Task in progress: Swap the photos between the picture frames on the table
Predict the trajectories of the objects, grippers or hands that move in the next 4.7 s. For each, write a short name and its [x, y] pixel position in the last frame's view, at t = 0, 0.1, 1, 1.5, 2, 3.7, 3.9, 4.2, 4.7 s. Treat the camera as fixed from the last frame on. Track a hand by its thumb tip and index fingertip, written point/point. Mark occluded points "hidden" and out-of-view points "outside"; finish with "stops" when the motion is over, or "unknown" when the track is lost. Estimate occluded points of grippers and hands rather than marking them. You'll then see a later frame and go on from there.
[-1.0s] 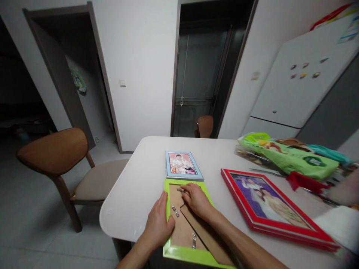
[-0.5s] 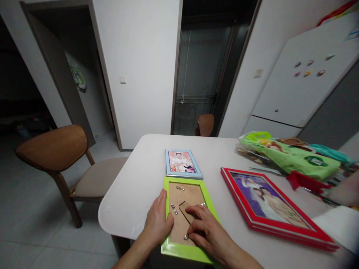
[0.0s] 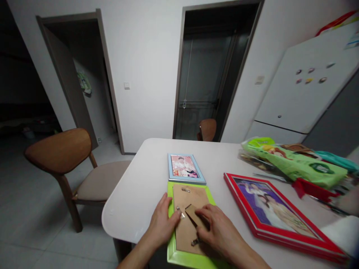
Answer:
lime green picture frame: [194, 223] [194, 223] [206, 222] [203, 217] stops
brown backing board with stand: [194, 219] [193, 213] [147, 213] stops
photo of woman in gown with paper insert: hidden hidden [203, 220] [188, 199] [166, 214] [213, 225] [207, 225] [217, 222] [205, 216]
left hand: [178, 212]/[174, 198] [179, 206]/[178, 201] [139, 201]/[135, 189] [208, 211]/[196, 184] [153, 210]/[155, 194] [198, 226]/[200, 212] [213, 239]/[217, 243] [181, 216]/[181, 206] [200, 255]/[195, 224]
right hand: [201, 224]/[194, 214] [198, 220]/[191, 209] [223, 210]/[220, 195] [213, 201]/[218, 186] [219, 208]/[218, 197] unknown

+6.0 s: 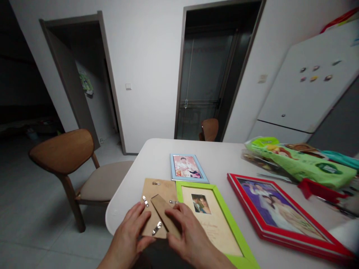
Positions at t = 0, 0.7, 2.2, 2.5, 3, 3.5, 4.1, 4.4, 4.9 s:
lime green picture frame: [209, 220] [209, 220] [204, 216] [203, 216] [202, 219] [201, 218] [220, 197] [264, 196] [282, 204]
brown backing board with stand: [159, 208] [204, 215] [201, 214] [202, 214] [200, 218] [199, 216] hidden hidden hidden
photo of woman in gown with paper insert: [208, 218] hidden hidden hidden hidden hidden hidden [260, 194] [280, 202]
left hand: [151, 236]/[153, 214] [208, 259]/[203, 233] outside/[195, 243] [201, 268]/[194, 247] outside/[195, 246] outside/[202, 239] [227, 233]/[219, 226] [256, 209]/[228, 185] [269, 227]/[266, 205]
right hand: [174, 236]/[164, 213] [221, 234]/[213, 222] [200, 224]/[192, 219] [190, 216]/[182, 215] [190, 190]/[190, 193] [194, 182]/[194, 187] [215, 217]/[200, 216] [288, 198]/[271, 191] [305, 203]/[300, 199]

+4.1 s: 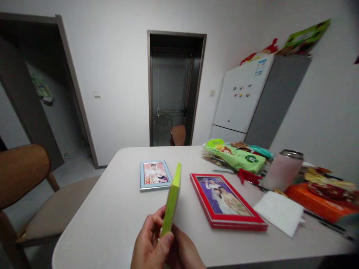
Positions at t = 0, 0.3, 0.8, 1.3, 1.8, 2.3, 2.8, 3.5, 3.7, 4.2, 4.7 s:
lime green picture frame: [172, 200] [204, 191] [223, 194] stops
photo of woman in gown with paper insert: hidden [204, 190] [223, 193] stops
light blue picture frame: [155, 175] [155, 175] [155, 175] [156, 178] [165, 225] [152, 210] [157, 217] stops
brown backing board with stand: hidden hidden hidden hidden hidden [150, 209] [155, 216] stops
pink portrait photo with paper insert: [155, 173] [155, 173] [155, 173] [156, 177] [165, 223] hidden hidden hidden hidden hidden hidden
left hand: [170, 235]/[167, 230] [192, 206]/[178, 187] [214, 217]/[212, 198] [164, 200]/[161, 188] outside/[175, 244] [134, 235]/[126, 215] [138, 261]/[135, 235] [139, 231]/[137, 209] stops
right hand: [171, 221]/[159, 223] [220, 190]/[212, 186] [237, 190]/[235, 188] [181, 203]/[178, 193] [186, 206]/[187, 196] [155, 252]/[151, 224] [167, 256]/[157, 237] [161, 208]/[158, 204] [142, 217]/[142, 220] [152, 220]/[145, 218] [154, 206]/[151, 204]

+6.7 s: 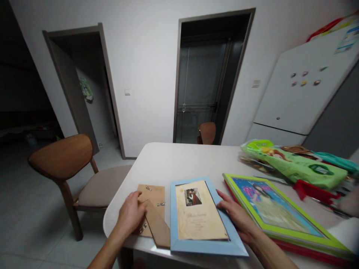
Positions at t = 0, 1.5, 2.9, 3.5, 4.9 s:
brown backing board with stand: [150, 211] [142, 210] [149, 210] [162, 199] [196, 213]
pink portrait photo with paper insert: [199, 211] [167, 205] [199, 213] [197, 196] hidden
left hand: [146, 203]/[145, 194] [173, 231]/[177, 206] [148, 246]/[146, 212] [159, 231]/[157, 207] [203, 261]/[192, 233]
right hand: [217, 203]/[213, 190] [178, 199]/[174, 192] [179, 215]/[179, 202] [182, 222]/[172, 203] [210, 205]/[208, 208]

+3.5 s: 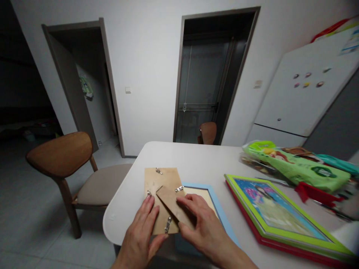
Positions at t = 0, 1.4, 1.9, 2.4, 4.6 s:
light blue picture frame: [203, 217] [199, 216] [199, 215] [198, 216] [267, 194]
brown backing board with stand: [165, 200] [199, 215] [198, 213] [197, 216] [249, 171]
pink portrait photo with paper insert: [201, 198] hidden hidden hidden [275, 194]
left hand: [161, 233]/[160, 208] [206, 265]/[195, 236] [204, 265]/[193, 241] [203, 267]/[193, 240] unknown
right hand: [185, 225]/[175, 204] [213, 207]/[210, 209] [184, 210]/[183, 217] [189, 187]/[189, 191] [280, 208]/[262, 205]

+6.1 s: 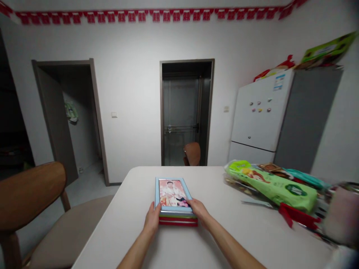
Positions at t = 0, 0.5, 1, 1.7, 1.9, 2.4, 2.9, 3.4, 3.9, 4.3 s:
lime green picture frame: [177, 215] [173, 198] stops
light blue picture frame: [174, 195] [188, 196] [188, 196] [172, 195] [178, 212] outside outside stops
pink portrait photo with paper insert: [173, 194] [191, 196] [191, 196] [172, 194] [178, 210] hidden hidden hidden hidden hidden
left hand: [161, 201]/[162, 201] [189, 205]/[178, 178] [173, 197]/[181, 207] [166, 209]/[173, 221] [175, 221]/[174, 215] unknown
right hand: [185, 196]/[182, 200] [192, 205]/[194, 178] [203, 195]/[193, 208] [175, 218]/[173, 212] [179, 237]/[176, 219] outside/[225, 254] outside/[208, 248] outside/[192, 266] [177, 240]/[174, 241] outside

